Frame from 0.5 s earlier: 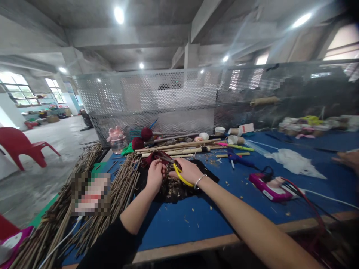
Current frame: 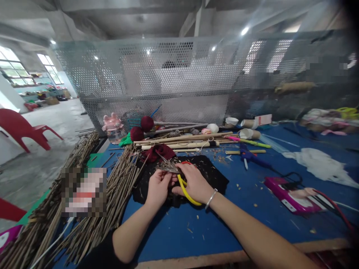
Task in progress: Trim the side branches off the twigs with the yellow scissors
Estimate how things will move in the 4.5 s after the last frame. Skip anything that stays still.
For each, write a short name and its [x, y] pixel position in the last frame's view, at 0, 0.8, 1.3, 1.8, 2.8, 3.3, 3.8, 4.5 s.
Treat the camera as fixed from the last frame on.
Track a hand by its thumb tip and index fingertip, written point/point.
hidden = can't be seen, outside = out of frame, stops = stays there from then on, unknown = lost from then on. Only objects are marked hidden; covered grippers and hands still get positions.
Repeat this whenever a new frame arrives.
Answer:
yellow-handled scissors: [182, 180] [182, 179] [178, 178] [178, 173] stops
left hand: [173, 171]/[172, 171] [174, 172]/[174, 171] [171, 171]/[170, 172] [166, 164]/[166, 161] [172, 171]/[173, 168] [171, 170]/[172, 170] [168, 167]/[168, 165] [171, 170]/[171, 171]
right hand: [173, 189]/[175, 166] [173, 189]/[175, 167] [171, 186]/[174, 173] [172, 177]/[175, 168] [171, 183]/[175, 167] [172, 182]/[176, 172] stops

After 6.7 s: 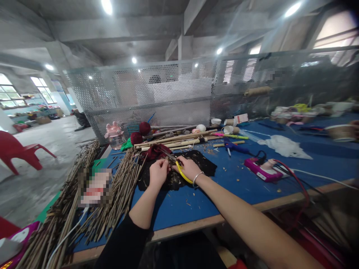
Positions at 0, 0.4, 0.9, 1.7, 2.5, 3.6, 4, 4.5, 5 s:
yellow-handled scissors: [177, 164] [184, 158] [184, 158] [183, 159] [180, 164] stops
short brown twig: [168, 161] [174, 165] [175, 163] [164, 157] [167, 157] stops
left hand: [168, 161]/[170, 162] [175, 166]/[177, 167] [177, 168]/[177, 160] [165, 155]/[165, 157] [168, 157]/[167, 158] [168, 156]/[168, 158] [166, 155]/[167, 157] [168, 157]/[168, 157] [168, 158]/[168, 159]

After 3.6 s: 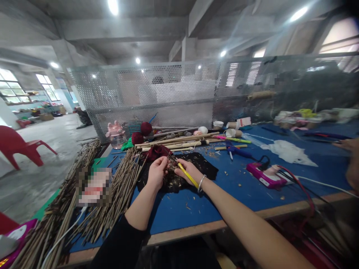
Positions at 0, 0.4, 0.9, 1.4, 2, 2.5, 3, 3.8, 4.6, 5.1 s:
yellow-handled scissors: [181, 167] [181, 166] [180, 166] [182, 166] [185, 162] [183, 164] [182, 164] [184, 162] [191, 157] [191, 149]
left hand: [168, 157]/[169, 160] [167, 156]/[168, 159] [169, 158]/[169, 159] [168, 160]/[168, 160] [133, 148]/[131, 151] unknown
right hand: [173, 171]/[174, 167] [174, 171]/[175, 166] [173, 174]/[174, 165] [176, 170]/[177, 163] [180, 163]/[183, 158] [179, 166]/[181, 160] [179, 165]/[181, 160] [180, 165]/[182, 159] [184, 154]/[186, 152] [183, 148]/[183, 151]

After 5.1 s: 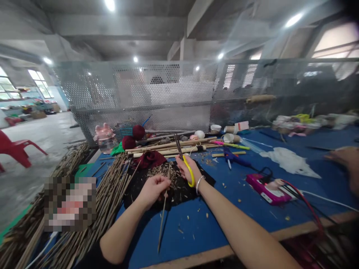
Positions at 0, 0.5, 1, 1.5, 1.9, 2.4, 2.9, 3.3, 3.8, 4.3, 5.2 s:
yellow-handled scissors: [185, 160] [181, 165] [178, 167] [179, 169] [182, 165] [180, 166] [180, 164] [172, 175] stops
long thin brown twig: [164, 205] [163, 215] [166, 207] [172, 220] [175, 214] [170, 216] [177, 208] [166, 207] [171, 211] stops
left hand: [172, 181]/[167, 187] [174, 186]/[169, 191] [169, 180]/[165, 184] [176, 185]/[170, 189] [142, 190]/[141, 186] [128, 188]/[126, 187] [174, 179]/[172, 184] [166, 177]/[166, 182] [170, 180]/[170, 186] [168, 179]/[167, 184] [166, 177]/[167, 183]
right hand: [176, 160]/[176, 162] [170, 171]/[172, 165] [168, 173]/[170, 167] [169, 170]/[171, 166] [172, 169]/[174, 164] [170, 172]/[173, 166] [171, 168]/[174, 165] [163, 184]/[165, 172] [164, 184]/[166, 175] [162, 181]/[169, 183] [162, 188]/[165, 172]

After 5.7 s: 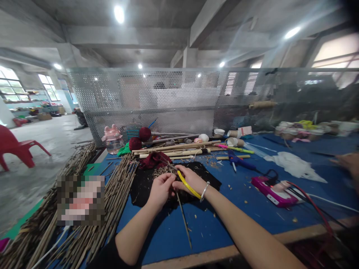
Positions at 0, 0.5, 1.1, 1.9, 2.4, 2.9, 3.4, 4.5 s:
yellow-handled scissors: [180, 175] [180, 175] [179, 176] [177, 177] [178, 179] [172, 174] [176, 177] [176, 177]
long thin brown twig: [182, 210] [186, 210] [185, 209] [183, 212] [180, 210] [172, 201] [169, 203] [165, 204]
left hand: [176, 175]/[176, 179] [178, 176]/[178, 180] [176, 176]/[175, 180] [176, 176]/[171, 181] [172, 175]/[170, 180] [168, 170]/[170, 172] [170, 171]/[171, 176] [171, 178]/[170, 177]
right hand: [172, 185]/[174, 169] [172, 184]/[173, 170] [171, 183]/[174, 176] [170, 188]/[173, 172] [170, 184]/[175, 179] [165, 182]/[167, 170] [166, 180]/[170, 169] [167, 182]/[172, 172]

